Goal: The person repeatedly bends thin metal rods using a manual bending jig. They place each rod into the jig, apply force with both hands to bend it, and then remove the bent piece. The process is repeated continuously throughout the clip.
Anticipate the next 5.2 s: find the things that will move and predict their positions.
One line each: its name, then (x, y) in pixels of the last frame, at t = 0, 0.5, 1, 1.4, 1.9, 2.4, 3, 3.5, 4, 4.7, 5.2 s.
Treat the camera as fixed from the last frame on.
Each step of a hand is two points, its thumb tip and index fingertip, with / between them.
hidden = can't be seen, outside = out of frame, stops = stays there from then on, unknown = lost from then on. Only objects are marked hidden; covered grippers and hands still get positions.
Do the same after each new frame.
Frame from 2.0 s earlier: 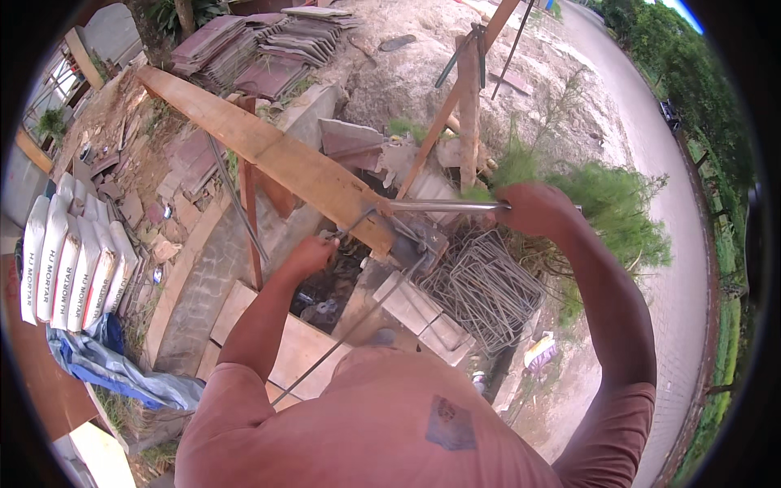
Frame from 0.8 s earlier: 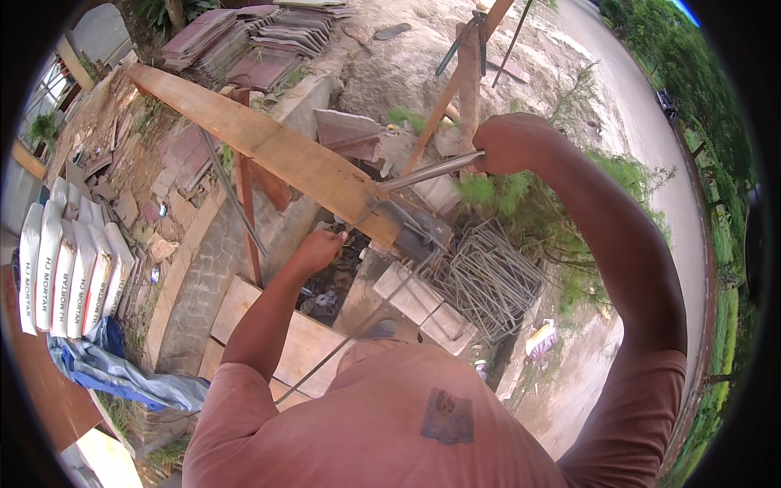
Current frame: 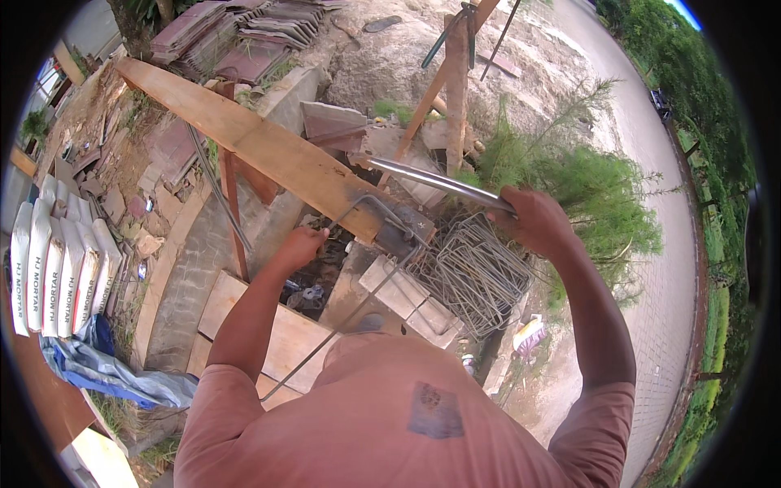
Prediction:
steel rebar bending lever: (437, 182) (450, 315) (477, 269) (495, 229) (481, 218) (468, 209) (454, 284) (458, 280) (434, 288) (425, 295) (497, 315)
thin metal rod: (390, 273) (388, 276) (387, 272) (386, 280) (383, 285) (352, 274) (358, 273) (362, 281) (363, 283) (360, 266) (342, 210)
left hand: (327, 229)/(316, 251) (321, 231)/(311, 255) (322, 235)/(314, 256) (323, 237)/(311, 261) (321, 239)/(311, 261) (311, 227)/(297, 247) (324, 222)/(311, 230) (397, 237)/(387, 211) (461, 350)/(449, 341) (309, 236)/(303, 246) (340, 246)/(329, 250)
right hand: (495, 217)/(505, 210) (478, 360)/(485, 360) (520, 294)/(527, 292) (525, 220)/(527, 217) (513, 202)/(513, 198) (513, 198)/(514, 196) (486, 335)/(499, 342) (484, 330)/(499, 333) (451, 360)/(458, 360) (441, 355)/(451, 359) (498, 364)/(502, 365)

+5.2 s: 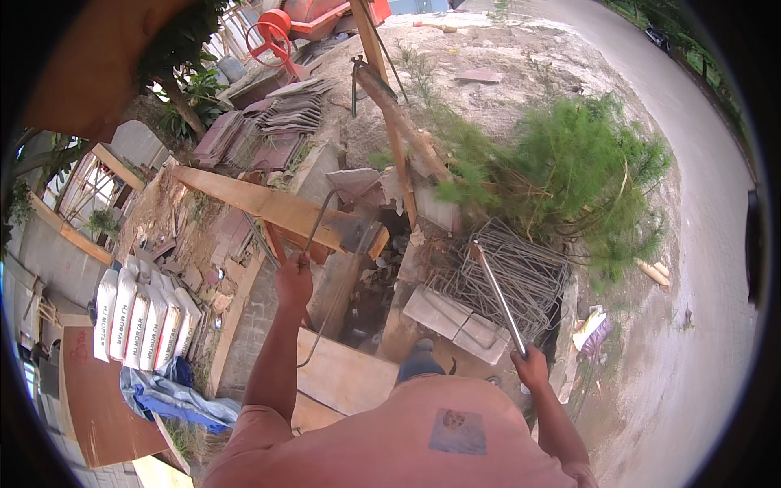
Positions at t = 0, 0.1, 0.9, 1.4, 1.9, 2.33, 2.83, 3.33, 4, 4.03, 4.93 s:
steel rebar bending lever: (500, 301) (513, 310) (536, 337) (545, 452) (543, 435) (538, 417) (375, 275) (289, 202) (304, 198) (304, 198) (288, 204)
thin metal rod: (314, 234) (310, 237) (311, 238) (473, 319) (512, 255) hidden hidden hidden hidden hidden hidden
thin metal rod: hidden hidden hidden hidden hidden hidden hidden hidden (267, 251) (267, 251) (253, 272)
left hand: (307, 254)/(306, 260) (312, 239)/(308, 245) (315, 247)/(311, 256) (458, 332)/(450, 330) (536, 278)/(533, 261) (424, 374)/(422, 363) (373, 417)/(369, 423) (330, 318)/(330, 322) (305, 298)/(308, 304) (306, 299)/(309, 305) (297, 356)/(307, 365)
right hand: (513, 354)/(523, 355) (524, 362)/(533, 364) (545, 377)/(552, 377) (530, 479)/(528, 482) (529, 467)/(528, 474) (534, 442)/(536, 448) (432, 305)/(442, 293) (318, 223)/(316, 208) (317, 230)/(320, 210) (318, 230)/(321, 210) (314, 227)/(309, 208)

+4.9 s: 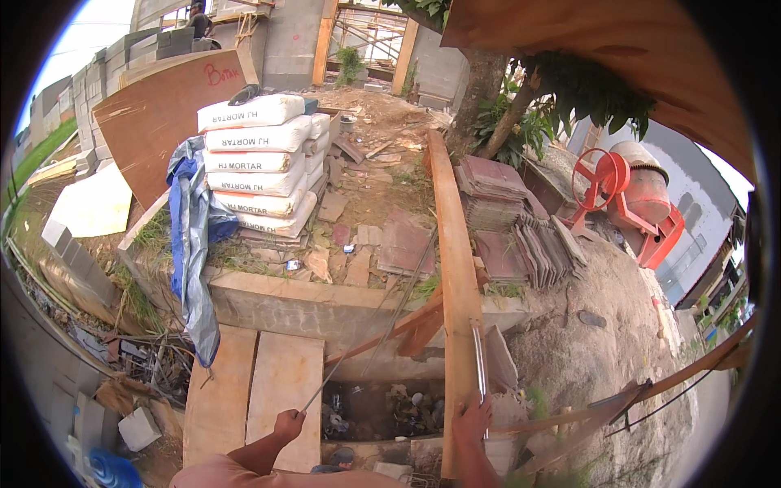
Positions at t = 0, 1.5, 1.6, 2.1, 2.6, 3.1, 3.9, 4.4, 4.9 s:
steel rebar bending lever: (480, 366) outside outside outside outside outside outside outside outside
thin metal rod: (381, 327) (469, 460) (465, 460) (469, 487) (463, 487) outside outside outside outside
left hand: (303, 413)/(298, 422) outside outside outside (484, 419)/(481, 393) (482, 423)/(482, 398) unknown
right hand: (462, 408)/(481, 394) outside outside outside outside outside outside outside outside

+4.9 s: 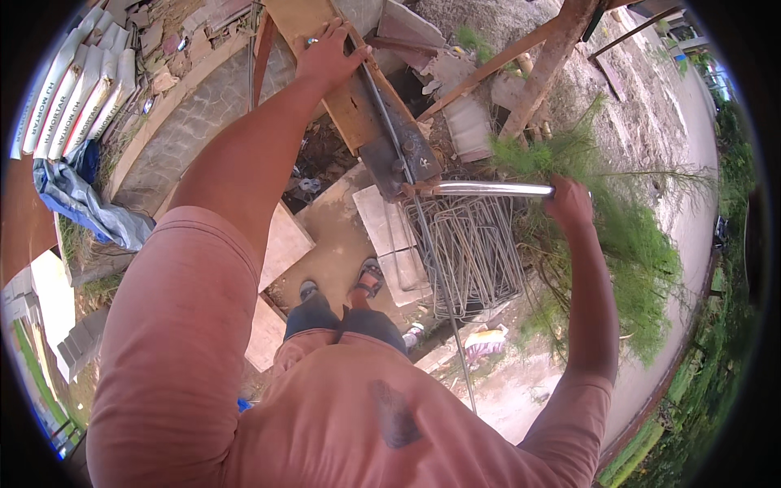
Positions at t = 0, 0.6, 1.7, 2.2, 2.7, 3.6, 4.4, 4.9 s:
steel rebar bending lever: (491, 189) (498, 164) (528, 195) (458, 238) (451, 239) (453, 257) (601, 186) (529, 194)
thin metal rod: (421, 217) (438, 222) (348, 296) (333, 205) (379, 170) (380, 180) outside (350, 47)
left hand: (362, 51)/(342, 24) (454, 242)/(459, 261) (320, 377)/(312, 383) (204, 280)/(197, 283) (198, 272)/(188, 278) (253, 217)/(246, 210) (159, 237)/(166, 253) (183, 196)/(176, 204)
right hand: (553, 195)/(555, 190) (557, 179)/(556, 174) (548, 252)/(558, 253) (466, 301)/(482, 307) (452, 304)/(465, 311) (440, 326)/(447, 334) (509, 276)/(518, 262) (479, 272)/(486, 273)

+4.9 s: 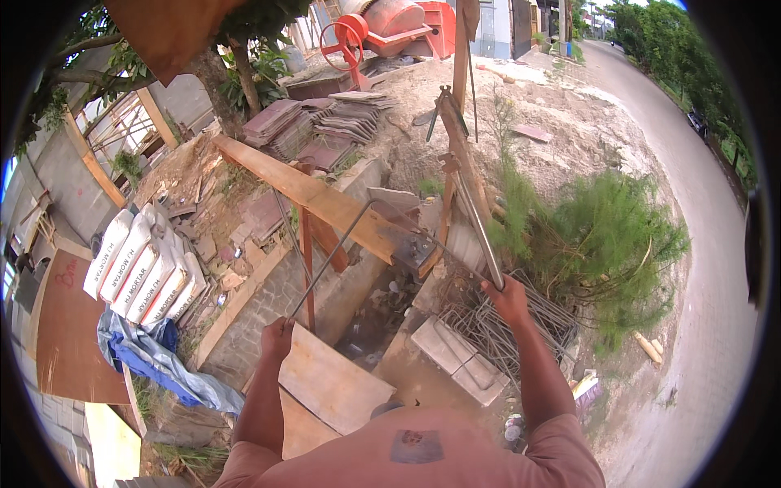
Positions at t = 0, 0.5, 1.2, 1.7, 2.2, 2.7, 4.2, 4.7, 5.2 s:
steel rebar bending lever: (477, 226) (480, 255) (478, 259) (478, 256) (474, 263) (476, 267) (506, 280) (496, 261) (486, 254)
thin metal rod: (365, 207) (378, 246) (382, 246) (380, 247) (381, 243) (391, 240) (395, 243) stops
left hand: (292, 318)/(285, 329) (311, 329)/(307, 339) (301, 305)/(294, 314) (306, 314)/(299, 323) (302, 309)/(293, 319) (302, 310)/(295, 320) (322, 298)/(314, 312) stops
right hand: (484, 282)/(494, 286) (488, 303)/(497, 306) (482, 310)/(493, 315) (480, 307)/(491, 312) (476, 309)/(488, 316) (475, 312)/(487, 318) (545, 295)/(550, 294) (525, 240)/(530, 237) (515, 232)/(513, 228)

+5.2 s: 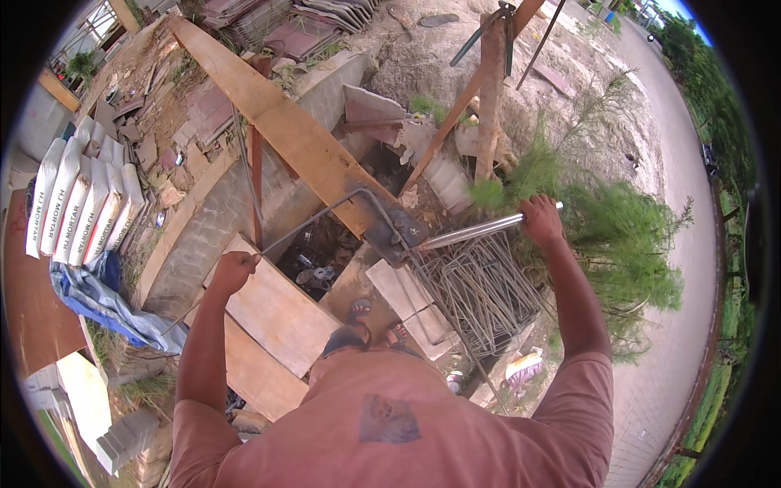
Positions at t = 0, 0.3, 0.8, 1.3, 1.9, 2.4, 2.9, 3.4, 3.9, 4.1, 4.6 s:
steel rebar bending lever: (482, 228) (471, 217) (482, 217) (494, 256) (440, 292) (421, 301) (456, 305) (482, 283) (490, 278) (486, 310) (504, 317)
thin metal rod: (364, 190) (356, 184) (365, 188) (358, 221) (373, 193) (370, 185) (365, 196) (391, 182) (372, 188) (399, 193) (451, 43)
left hand: (259, 257)/(250, 271) (269, 252)/(259, 243) (465, 392)/(454, 377) (361, 357)/(359, 334) (291, 317)/(283, 317) (275, 288)/(269, 287) (239, 273)/(240, 279) (236, 275)/(236, 284) (233, 319)/(234, 331) (239, 357)/(242, 366) (405, 395)/(420, 383)
right hand: (525, 215)/(524, 211) (517, 210)/(517, 207) (524, 223)/(525, 220) (525, 293)/(528, 290) (456, 340)/(472, 344) (430, 359)/(442, 370) (451, 367)/(469, 376) (520, 335)/(525, 335) (501, 336)/(510, 336) (455, 358)/(457, 366) (401, 380)/(399, 366)

